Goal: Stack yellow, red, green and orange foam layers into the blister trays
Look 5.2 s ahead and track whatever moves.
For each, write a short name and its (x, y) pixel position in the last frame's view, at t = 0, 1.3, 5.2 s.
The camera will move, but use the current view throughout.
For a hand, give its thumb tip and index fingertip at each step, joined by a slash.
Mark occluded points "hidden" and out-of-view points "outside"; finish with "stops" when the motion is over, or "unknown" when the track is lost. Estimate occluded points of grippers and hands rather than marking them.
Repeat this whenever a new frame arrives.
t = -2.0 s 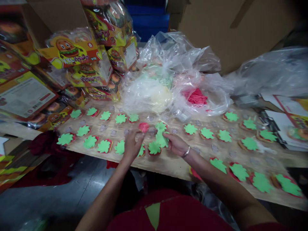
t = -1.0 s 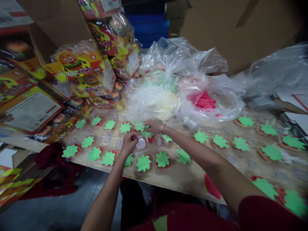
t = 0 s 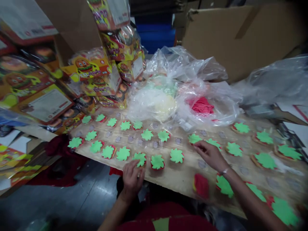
clear plastic bag of yellow foam pieces: (153, 106) (153, 106) (164, 102)
left hand: (141, 169)/(143, 168) (165, 176)/(156, 162) (163, 121)/(164, 121)
right hand: (193, 146)/(193, 148) outside/(298, 214) (188, 100)/(191, 97)

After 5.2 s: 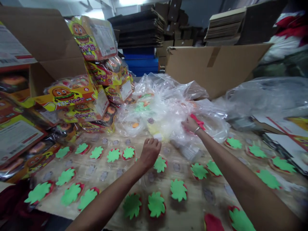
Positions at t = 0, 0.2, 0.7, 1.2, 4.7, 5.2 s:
clear blister tray with white label: (156, 137) (156, 141) (178, 168) (172, 186) (143, 163) (135, 163)
left hand: (159, 148)/(160, 147) (157, 151)/(158, 150) (178, 171)/(168, 156) (173, 180)/(167, 173) (140, 156)/(139, 158) (133, 155)/(133, 157)
right hand: (181, 120)/(183, 117) (182, 125)/(185, 116) (182, 164)/(179, 161) (206, 157)/(203, 156) unknown

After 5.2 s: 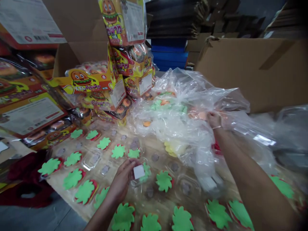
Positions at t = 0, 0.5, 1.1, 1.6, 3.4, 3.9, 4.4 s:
clear blister tray with white label: (139, 172) (155, 170) (151, 181) (148, 181) (137, 191) (131, 196) (140, 213)
orange foam disc: hidden (167, 161) (153, 179) (149, 178) (137, 189) (131, 193) (140, 210)
left hand: (138, 162)/(137, 162) (153, 159)/(154, 159) (153, 165)/(153, 164) (149, 172)/(146, 166) (137, 180)/(135, 174) (130, 182)/(131, 176) (141, 199)/(141, 189)

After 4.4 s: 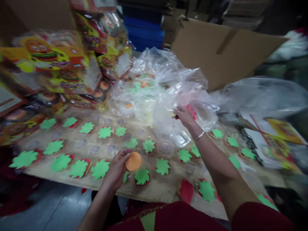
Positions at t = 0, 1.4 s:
clear blister tray with white label: (133, 162) (162, 174)
left hand: (133, 153)/(132, 150) (159, 162)/(158, 159)

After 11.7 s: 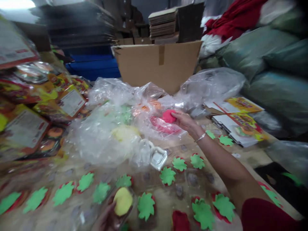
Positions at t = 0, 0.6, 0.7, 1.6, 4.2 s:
red foam slice: (169, 116) outside outside outside outside
clear plastic bag of yellow foam pieces: (108, 138) (108, 138) (108, 138) (108, 138) (111, 145)
right hand: (170, 114)/(168, 113) outside outside outside (123, 150)/(124, 144)

